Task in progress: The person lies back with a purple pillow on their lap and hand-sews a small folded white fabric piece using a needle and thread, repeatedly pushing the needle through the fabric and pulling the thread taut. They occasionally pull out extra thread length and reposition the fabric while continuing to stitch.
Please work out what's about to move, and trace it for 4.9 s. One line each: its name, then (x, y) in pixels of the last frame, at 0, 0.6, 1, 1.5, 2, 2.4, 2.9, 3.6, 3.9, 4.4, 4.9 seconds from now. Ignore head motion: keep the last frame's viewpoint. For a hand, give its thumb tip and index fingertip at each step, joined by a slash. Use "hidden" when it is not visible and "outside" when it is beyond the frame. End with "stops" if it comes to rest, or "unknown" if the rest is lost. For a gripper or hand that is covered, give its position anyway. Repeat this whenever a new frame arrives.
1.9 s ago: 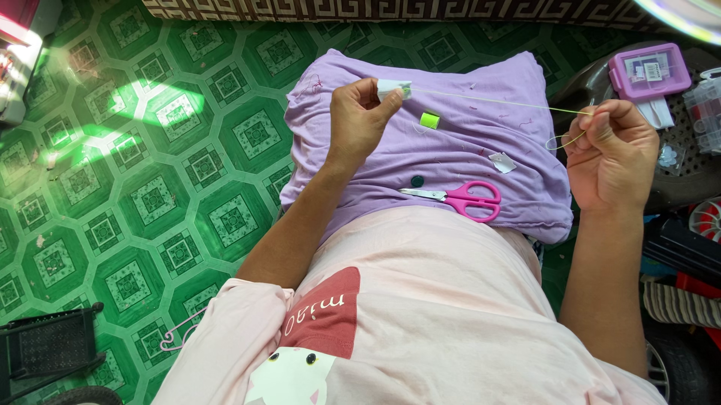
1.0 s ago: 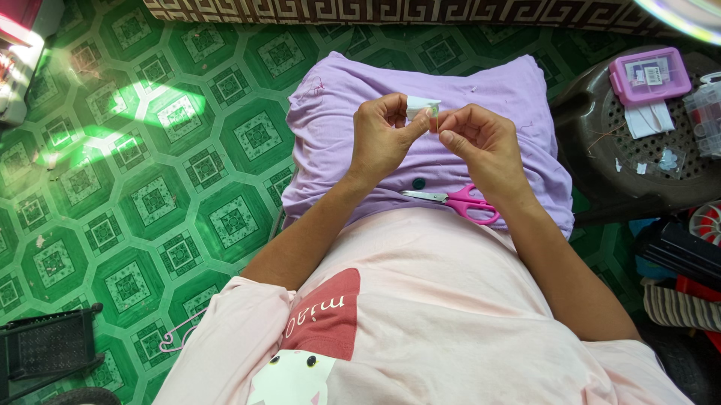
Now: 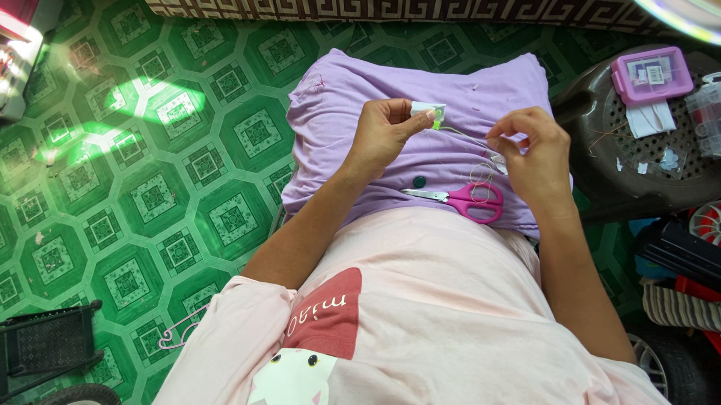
small folded white fabric piece with button: (427, 111) (447, 116) (450, 118) (449, 117) (452, 115) (452, 115) (458, 118) (457, 121) (455, 120) (453, 123) (458, 126)
needle with light green thread: (487, 141) (499, 130) (472, 127) (470, 129) (468, 128) (466, 127) (466, 126) (471, 137) (468, 137) (462, 137) (468, 146)
left hand: (431, 115)/(432, 114) (451, 122)/(441, 135) (455, 124)/(434, 140) (455, 125)/(431, 139) (455, 127)/(435, 135) (455, 126)/(433, 134) (462, 131)/(443, 132) (462, 137)/(461, 128) (463, 136)/(461, 126) (455, 130)/(457, 120) (459, 133)/(464, 123)
right hand: (490, 138)/(492, 133) (499, 115)/(506, 120) (475, 128)/(480, 129) (474, 135)/(476, 132) (473, 135)/(476, 134) (471, 133)/(475, 131) (470, 128)/(474, 126) (471, 127)/(475, 119) (468, 123)/(473, 119) (465, 138)/(471, 130) (483, 125)/(473, 128)

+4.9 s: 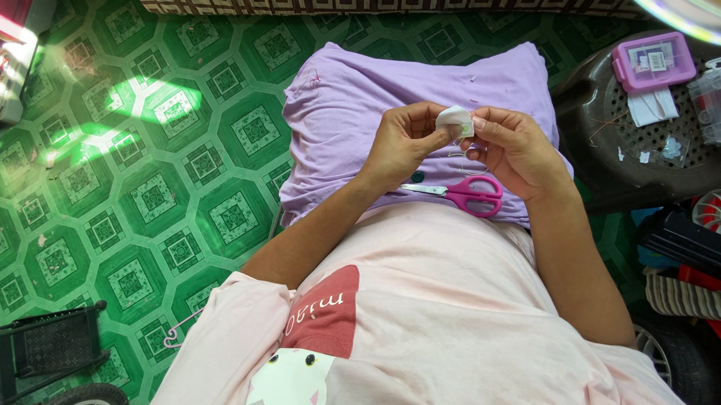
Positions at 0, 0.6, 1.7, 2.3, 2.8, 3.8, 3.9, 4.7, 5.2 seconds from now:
small folded white fabric piece with button: (455, 121) (449, 128) (450, 127) (447, 121) (447, 120) (437, 111) (438, 112) (436, 111) (444, 122)
needle with light green thread: (465, 142) (460, 145) (469, 131) (466, 132) (470, 127) (449, 131) (452, 132) (437, 155) (464, 123)
left hand: (455, 129)/(461, 119) (449, 137)/(453, 128) (449, 143)/(452, 133) (446, 138)/(453, 125) (447, 132)/(451, 126) (441, 123)/(442, 116) (441, 123)/(442, 115) (436, 124)/(440, 114) (441, 135)/(449, 124)
right hand: (479, 121)/(470, 124) (474, 128)/(463, 125) (475, 129)/(476, 125) (478, 122)/(471, 116) (480, 119)/(483, 116) (453, 141)/(450, 144) (454, 142)/(453, 147) (431, 167)/(442, 174) (476, 127)/(471, 124)

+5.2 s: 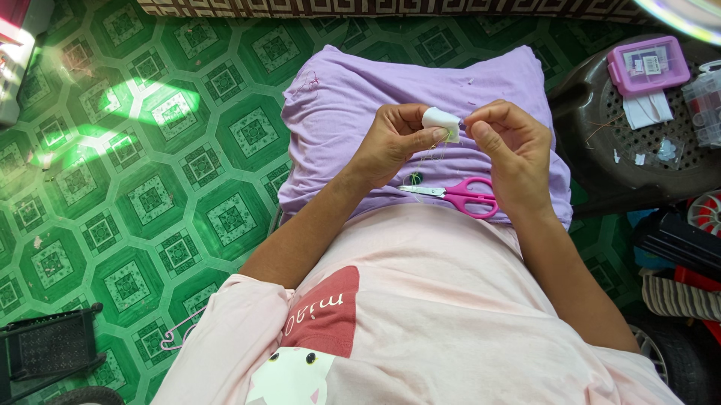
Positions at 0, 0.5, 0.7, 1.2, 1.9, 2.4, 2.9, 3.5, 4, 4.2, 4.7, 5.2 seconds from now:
small folded white fabric piece with button: (442, 123) (448, 128) (448, 128) (445, 126) (430, 114) (424, 109) (432, 113) (429, 112) (429, 113) (429, 113) (435, 121) (437, 121)
needle with light green thread: (462, 124) (454, 149) (456, 147) (450, 149) (536, 104) (530, 119) (451, 127) (518, 104) (554, 101) (537, 111) (444, 131) (459, 130)
left hand: (439, 136)/(446, 125) (448, 139)/(451, 133) (448, 140)/(450, 134) (446, 135)/(447, 130) (432, 126)/(433, 116) (428, 121)/(428, 112) (435, 123)/(435, 118) (431, 123)/(430, 121) (431, 122)/(429, 121) (432, 123)/(429, 123) (439, 130)/(438, 128) (441, 130)/(439, 126)
right hand: (473, 127)/(469, 124) (464, 131)/(456, 126) (471, 118)/(461, 122) (469, 127)/(458, 124) (585, 90)/(582, 95) (569, 95)/(564, 108) (460, 134)/(461, 130) (531, 102)/(538, 102) (569, 87)/(574, 94) (538, 103)/(547, 105) (445, 129)/(449, 126) (471, 130)/(477, 120)

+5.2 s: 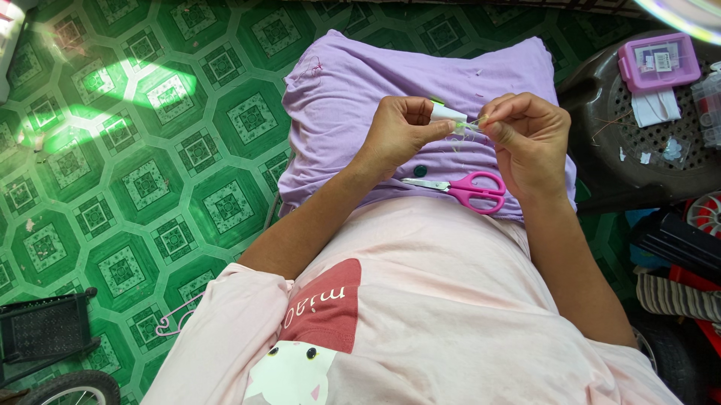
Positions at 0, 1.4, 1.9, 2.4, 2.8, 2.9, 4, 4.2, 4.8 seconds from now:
small folded white fabric piece with button: (448, 116) (419, 84) (407, 77) (398, 72) (421, 86) (425, 89) (431, 95) (435, 98) (444, 104)
needle with light green thread: (473, 126) (511, 105) (585, 128) (614, 136) (566, 147) (537, 140) (529, 115) (533, 114) (522, 108)
left hand: (452, 125)/(450, 121) (419, 91)/(422, 93) (405, 83)/(409, 87) (398, 78)/(401, 83) (422, 93)/(423, 94) (427, 96)/(427, 97) (434, 103)/(435, 101) (436, 105)/(437, 103) (446, 115)/(443, 114)
right hand: (486, 127)/(492, 117) (547, 96)/(545, 102) (675, 106)/(662, 121) (712, 121)/(696, 136) (578, 103)/(584, 113) (540, 112)/(547, 115) (555, 93)/(551, 102) (561, 91)/(557, 103) (521, 100)/(535, 105)

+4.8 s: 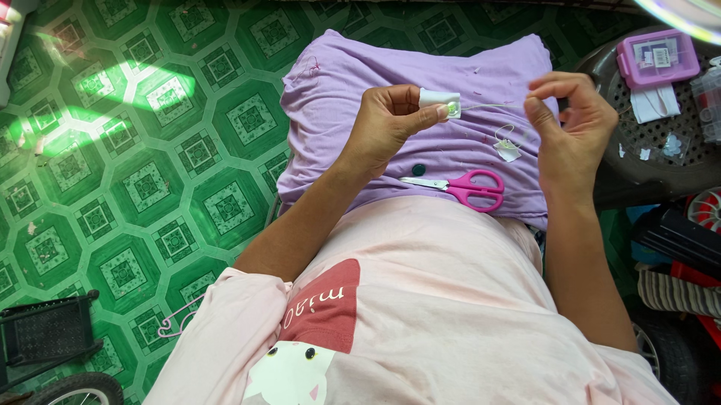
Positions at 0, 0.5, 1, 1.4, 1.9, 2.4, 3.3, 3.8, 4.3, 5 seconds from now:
small folded white fabric piece with button: (440, 102) (446, 106) (447, 109) (448, 110) (444, 105) (446, 113) (390, 66) (415, 86) (435, 100) (446, 107)
needle with light green thread: (519, 106) (467, 122) (465, 124) (466, 125) (463, 123) (472, 123) (536, 123) (517, 134) (469, 120) (462, 123)
left hand: (443, 114)/(440, 113) (448, 114)/(423, 128) (450, 118)/(433, 129) (451, 120)/(432, 131) (444, 115)/(441, 113) (445, 118)/(450, 117) (390, 74)/(395, 72) (410, 93)/(418, 96) (430, 107)/(441, 104) (440, 115)/(449, 113)
right hand: (518, 97)/(532, 102) (467, 122)/(479, 123) (464, 125)/(474, 122) (468, 129)/(475, 123) (474, 121)/(472, 121) (488, 114)/(488, 114) (559, 106)/(561, 108) (524, 120)/(526, 116) (469, 122)/(472, 114) (457, 117)/(460, 118)

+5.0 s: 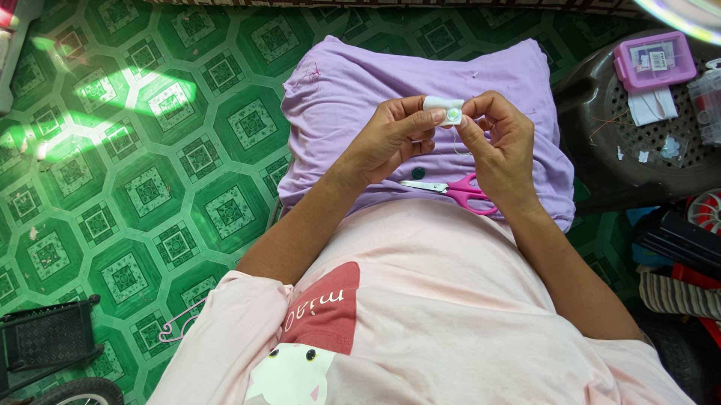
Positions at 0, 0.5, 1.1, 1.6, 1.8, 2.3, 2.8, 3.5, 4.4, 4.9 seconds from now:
small folded white fabric piece with button: (444, 109) (444, 111) (440, 108) (442, 111) (444, 111) (446, 113) (446, 113) (447, 114) (432, 104) (301, 38)
needle with light green thread: (460, 125) (465, 120) (465, 106) (461, 120) (461, 120) (461, 122) (460, 123) (459, 125) (459, 115) (551, 94)
left hand: (438, 116)/(447, 115) (443, 119)/(454, 117) (437, 116)/(446, 115) (439, 116)/(448, 119) (440, 116)/(448, 122) (441, 117)/(451, 127) (440, 117)/(446, 130) (441, 117)/(447, 131) (430, 110)/(435, 114) (302, 38)/(300, 46)
right hand: (455, 119)/(458, 120) (477, 116)/(470, 118) (477, 113)/(471, 106) (463, 125)/(462, 117) (461, 124)/(461, 118) (458, 127)/(460, 121) (460, 127)/(460, 123) (458, 129)/(458, 128) (483, 116)/(455, 116) (574, 101)/(564, 124)

